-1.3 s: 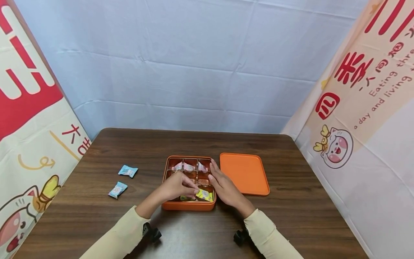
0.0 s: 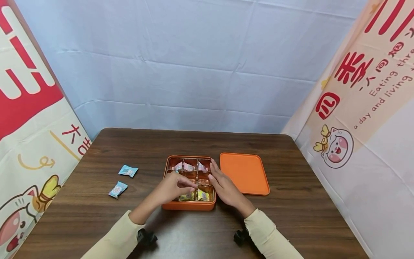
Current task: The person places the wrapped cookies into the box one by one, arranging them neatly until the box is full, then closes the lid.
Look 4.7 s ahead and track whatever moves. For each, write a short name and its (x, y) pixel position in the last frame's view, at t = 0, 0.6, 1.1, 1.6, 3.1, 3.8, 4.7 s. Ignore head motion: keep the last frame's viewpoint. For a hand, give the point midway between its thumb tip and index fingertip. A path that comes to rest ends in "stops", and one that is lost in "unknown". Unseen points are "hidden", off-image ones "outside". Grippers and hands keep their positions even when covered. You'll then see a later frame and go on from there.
left hand: (200, 189) (188, 180) (169, 178) (153, 173) (125, 179) (124, 188) (126, 186)

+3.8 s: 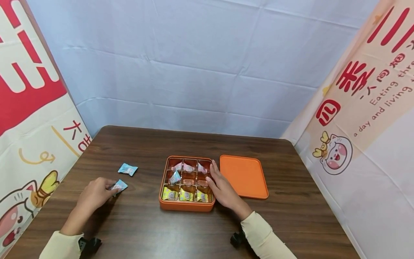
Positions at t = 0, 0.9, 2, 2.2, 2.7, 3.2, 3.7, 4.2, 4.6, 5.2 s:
blue wrapped cookie: (118, 187) (120, 185) (127, 180) (127, 180) (133, 177) (135, 176) (140, 175) (142, 174) (148, 175) (154, 172)
left hand: (124, 187) (126, 185) (131, 178) (131, 177) (136, 176) (138, 175) (141, 174) (144, 173) (148, 174) (154, 172)

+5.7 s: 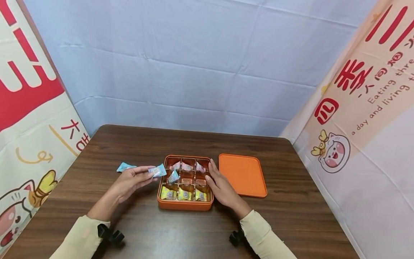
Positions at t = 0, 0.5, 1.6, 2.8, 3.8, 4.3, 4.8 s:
blue wrapped cookie: (157, 171) (163, 171) (177, 169) (185, 171) (186, 175) stops
left hand: (158, 171) (163, 170) (178, 168) (188, 169) stops

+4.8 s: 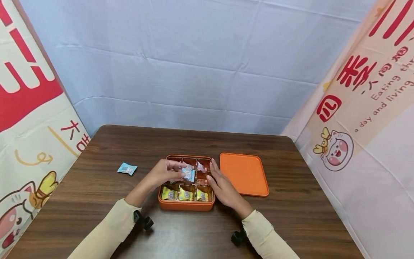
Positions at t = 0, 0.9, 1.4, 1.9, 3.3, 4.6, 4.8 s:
left hand: (191, 170) (191, 170) (191, 171) (190, 170) (162, 160) (135, 160) (135, 161)

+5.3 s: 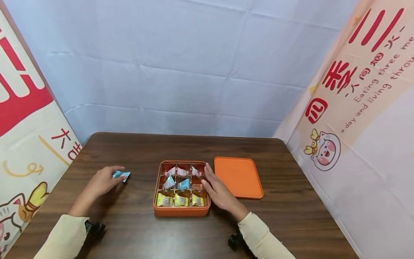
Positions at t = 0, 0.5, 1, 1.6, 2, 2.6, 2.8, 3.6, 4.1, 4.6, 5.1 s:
blue wrapped cookie: (122, 176) (123, 176) (123, 176) (124, 175) (125, 176) (124, 177) (123, 176) (126, 175) (130, 174) (137, 174) (145, 176)
left hand: (131, 172) (129, 170) (128, 172) (126, 171) (127, 173) (125, 174) (124, 174) (127, 171) (131, 171) (137, 171) (145, 174)

